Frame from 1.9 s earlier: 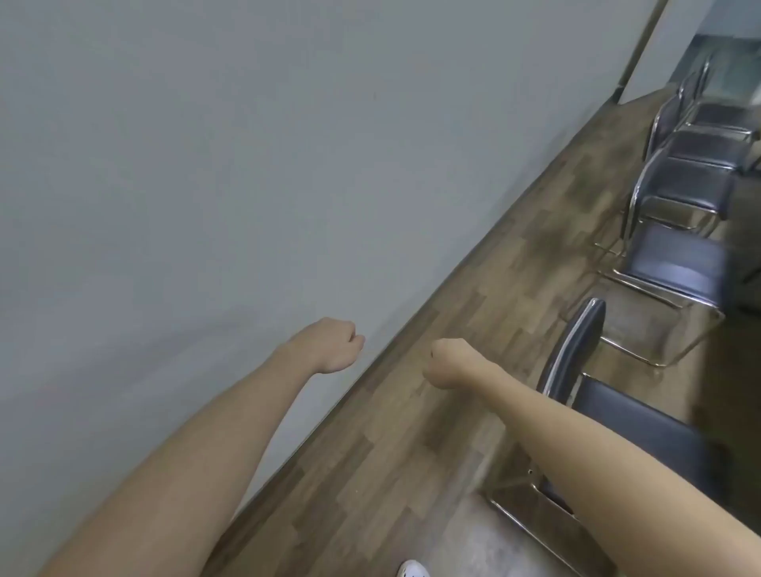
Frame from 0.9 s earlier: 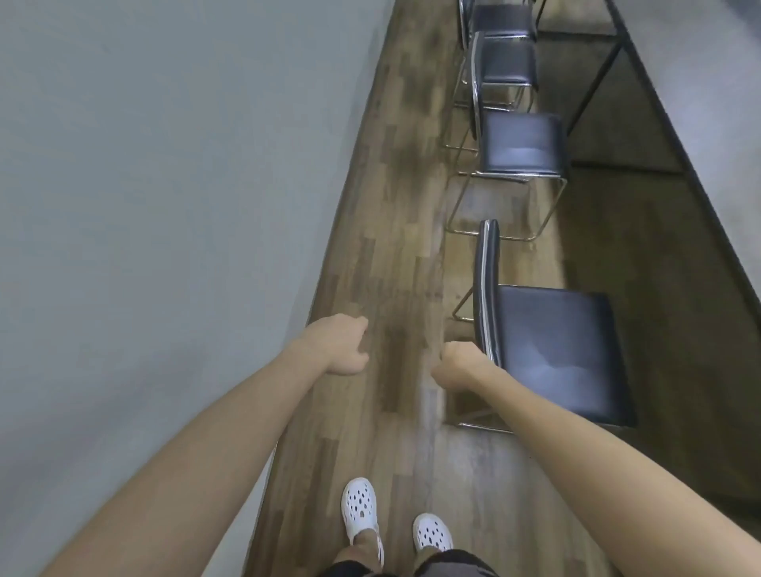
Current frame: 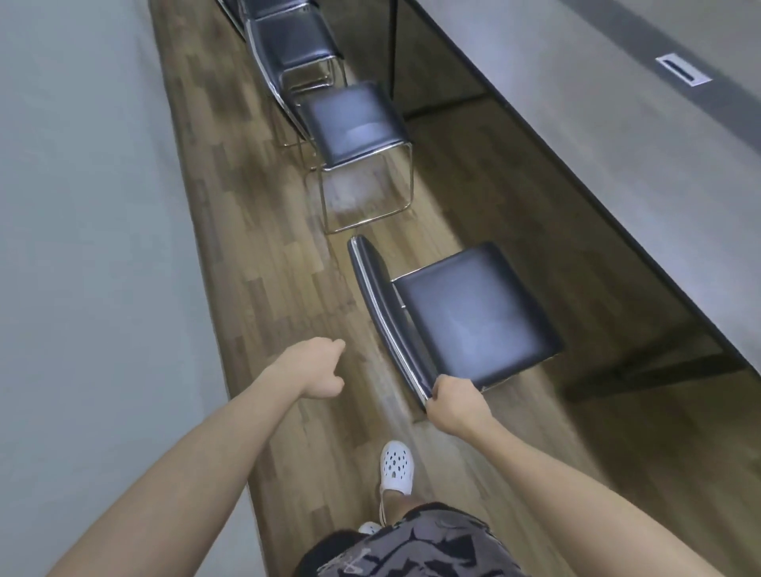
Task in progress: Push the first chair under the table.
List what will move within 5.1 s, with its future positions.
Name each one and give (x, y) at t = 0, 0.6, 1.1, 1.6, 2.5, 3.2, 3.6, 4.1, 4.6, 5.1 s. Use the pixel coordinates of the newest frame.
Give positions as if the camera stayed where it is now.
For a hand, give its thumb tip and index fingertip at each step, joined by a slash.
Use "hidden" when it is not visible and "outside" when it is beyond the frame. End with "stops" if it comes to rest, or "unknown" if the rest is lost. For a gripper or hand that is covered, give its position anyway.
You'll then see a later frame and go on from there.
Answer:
black chair with chrome frame: (452, 321) (452, 321) (442, 305) (447, 305) (449, 303) (451, 298) (462, 294) (492, 282) (520, 272) (542, 264)
left hand: (338, 378)/(335, 354) (353, 313)/(360, 296) (348, 287)/(384, 256) (353, 289)/(382, 277) (364, 291)/(381, 276) (369, 283)/(388, 272) (385, 280)/(404, 267) (416, 267)/(434, 257) (446, 259)/(465, 247) (469, 257)/(501, 231)
right hand: (437, 398)/(440, 397) (436, 373)/(438, 371) (386, 355)/(420, 352) (402, 377)/(416, 362) (412, 378)/(415, 361) (415, 377)/(421, 358) (431, 374)/(439, 355) (464, 360)/(471, 342) (500, 345)/(509, 327) (523, 335)/(559, 305)

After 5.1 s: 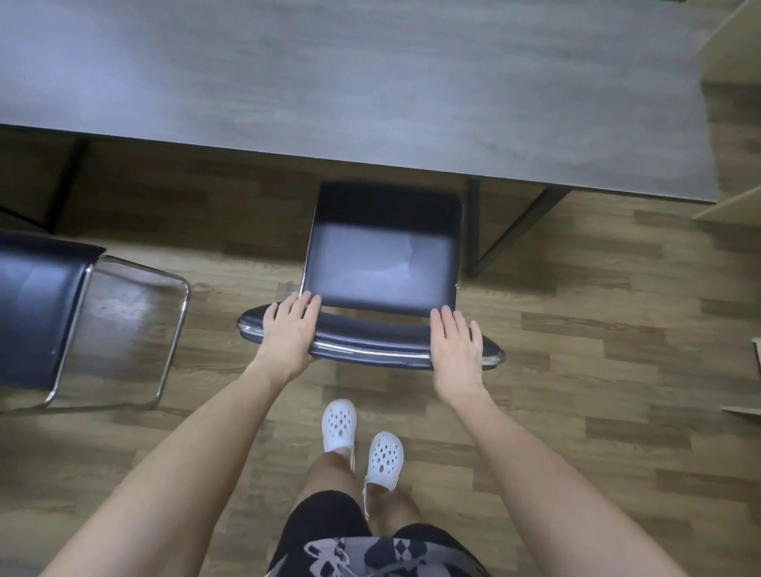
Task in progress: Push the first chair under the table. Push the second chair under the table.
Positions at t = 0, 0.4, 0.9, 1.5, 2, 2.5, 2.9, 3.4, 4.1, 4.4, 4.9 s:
black chair with chrome frame: (378, 271) (381, 262) (386, 260) (392, 253) (396, 247) (401, 242) (412, 244) (417, 186) stops
left hand: (321, 355)/(314, 295) (319, 323)/(315, 254) (323, 284)/(319, 216) (312, 232)/(328, 164) (327, 208)/(339, 140) (337, 200)/(342, 134) (340, 204)/(340, 141) (325, 227)/(320, 183) (220, 342)/(206, 308) (141, 379)/(127, 336) outside
right hand: (447, 367)/(440, 309) (455, 334)/(449, 273) (456, 293)/(451, 233) (467, 236)/(454, 182) (467, 208)/(456, 157) (467, 198)/(457, 146) (466, 194)/(462, 151) (390, 263)/(411, 206) (268, 330)/(275, 302) (209, 350)/(210, 333) (43, 411)/(50, 392)

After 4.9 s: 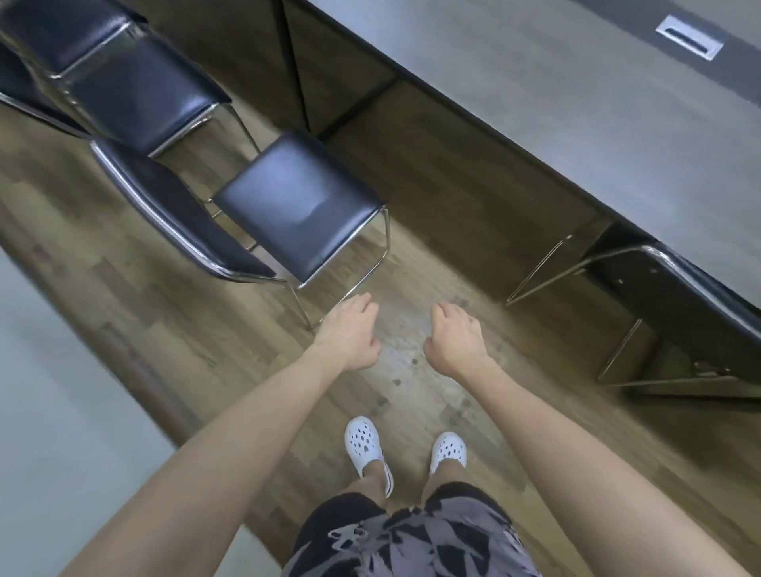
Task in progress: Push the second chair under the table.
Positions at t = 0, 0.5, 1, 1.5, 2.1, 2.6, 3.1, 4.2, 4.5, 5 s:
black chair with chrome frame: (268, 214) (268, 214) (268, 214) (268, 214) (268, 214) (268, 214) (268, 214) (294, 230) stops
left hand: (378, 335)/(373, 300) (316, 311)/(314, 280) (271, 250)/(269, 233) (210, 228)/(215, 212) (127, 216)/(151, 193) (132, 192)/(160, 171) (142, 182)/(174, 163) (126, 203)/(152, 177) (130, 198)/(147, 176) (131, 194)/(151, 172)
right hand: (434, 335)/(436, 322) (370, 303)/(370, 286) (325, 249)/(322, 238) (270, 238)/(270, 230) (190, 220)/(209, 226) (199, 213)/(221, 220) (211, 202)/(231, 211) (186, 252)/(208, 241) (194, 259)/(207, 246) (197, 254)/(205, 239)

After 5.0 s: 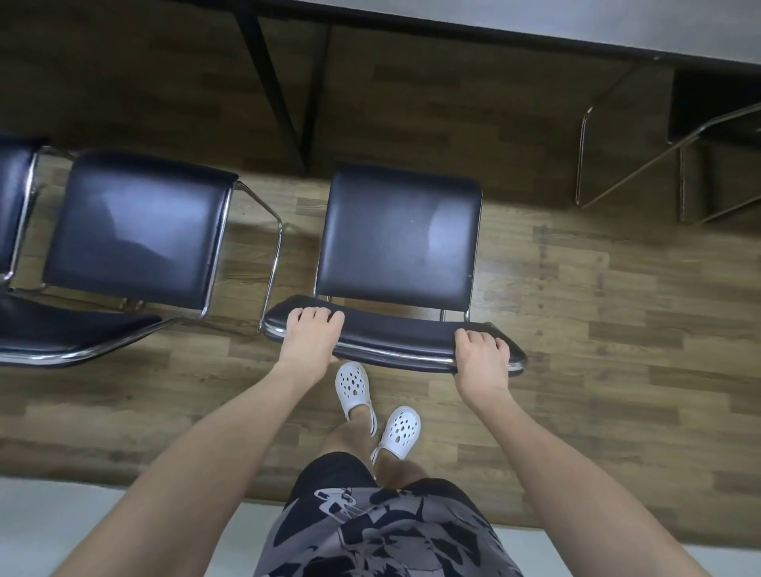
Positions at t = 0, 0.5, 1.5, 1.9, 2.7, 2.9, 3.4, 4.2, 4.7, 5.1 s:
black chair with chrome frame: (397, 265) (399, 260) (409, 214) (414, 193) (429, 143) (434, 135) (443, 122) (455, 103) (461, 97) (465, 92)
left hand: (335, 357)/(334, 319) (336, 347)/(335, 311) (349, 281)/(347, 248) (353, 253)/(355, 213) (374, 195)/(374, 123) (383, 175)/(383, 103) (395, 147)/(396, 69) (408, 103)/(409, 15) (414, 83)/outside (418, 73)/outside
right hand: (473, 368)/(462, 348) (476, 358)/(463, 340) (472, 296)/(470, 271) (473, 269)/(473, 245) (505, 197)/(507, 143) (514, 180)/(513, 126) (526, 145)/(523, 89) (537, 92)/(534, 32) (532, 81)/(538, 13) (538, 70)/(540, 6)

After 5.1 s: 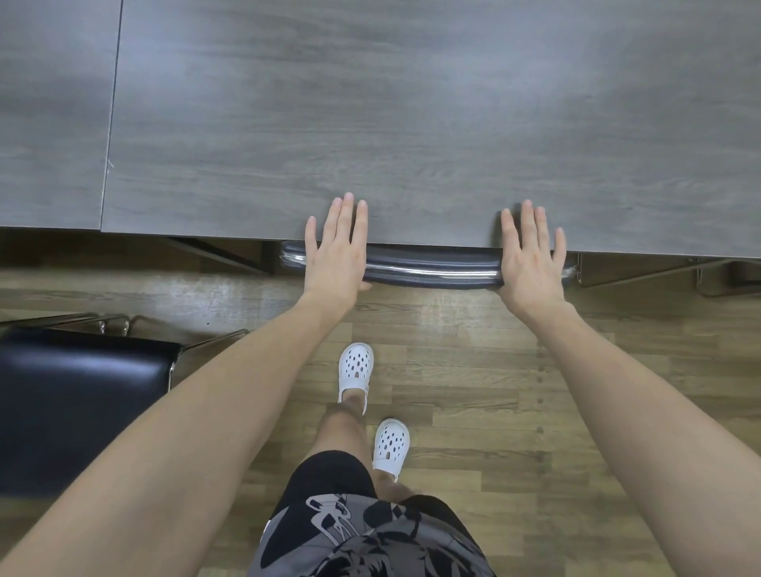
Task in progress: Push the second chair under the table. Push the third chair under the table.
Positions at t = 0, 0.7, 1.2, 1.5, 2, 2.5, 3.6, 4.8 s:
black chair with chrome frame: (430, 267) (427, 218) stops
black chair with chrome frame: (74, 414) (74, 414) (74, 414) (74, 414) (74, 414) (74, 414) (74, 414) (123, 425)
left hand: (362, 294)/(353, 204) (370, 307)/(351, 238) (343, 463)/(311, 398) (287, 523)/(252, 459) outside/(106, 547) outside outside outside
right hand: (516, 282)/(514, 211) (453, 320)/(486, 247) (409, 451)/(428, 391) (354, 495)/(368, 431) outside/(223, 526) outside outside outside

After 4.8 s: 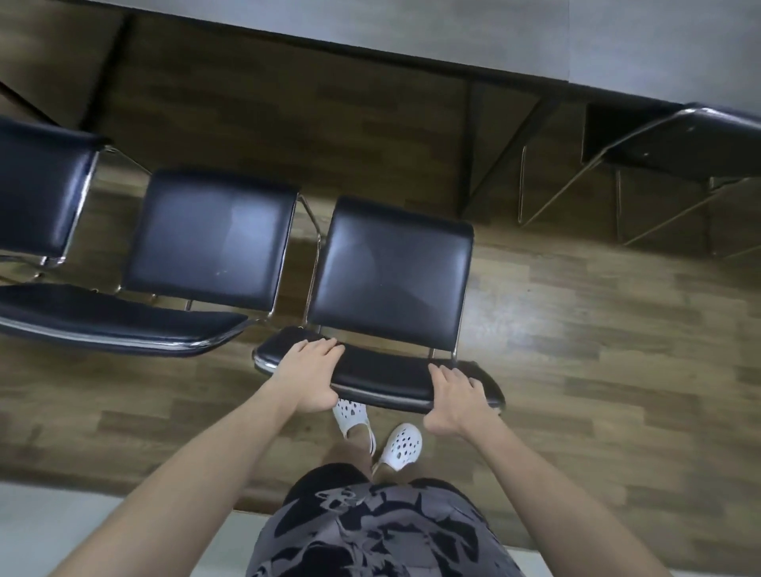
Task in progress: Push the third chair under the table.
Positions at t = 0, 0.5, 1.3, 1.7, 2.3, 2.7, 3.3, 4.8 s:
black chair with chrome frame: (385, 300) (384, 302) (382, 302) (383, 300) (390, 278) (393, 263) (396, 235) (407, 170)
left hand: (332, 391)/(342, 343) (334, 397)/(335, 359) (329, 387)/(336, 351) (331, 386)/(336, 348) (342, 358)/(344, 329) (349, 335)/(346, 305) (350, 290)/(350, 230) (372, 186)/(373, 124)
right hand: (432, 416)/(433, 364) (449, 417)/(442, 387) (457, 414)/(442, 388) (456, 413)/(442, 383) (467, 374)/(453, 353) (468, 350)/(454, 325) (466, 300)/(463, 246) (483, 171)/(483, 127)

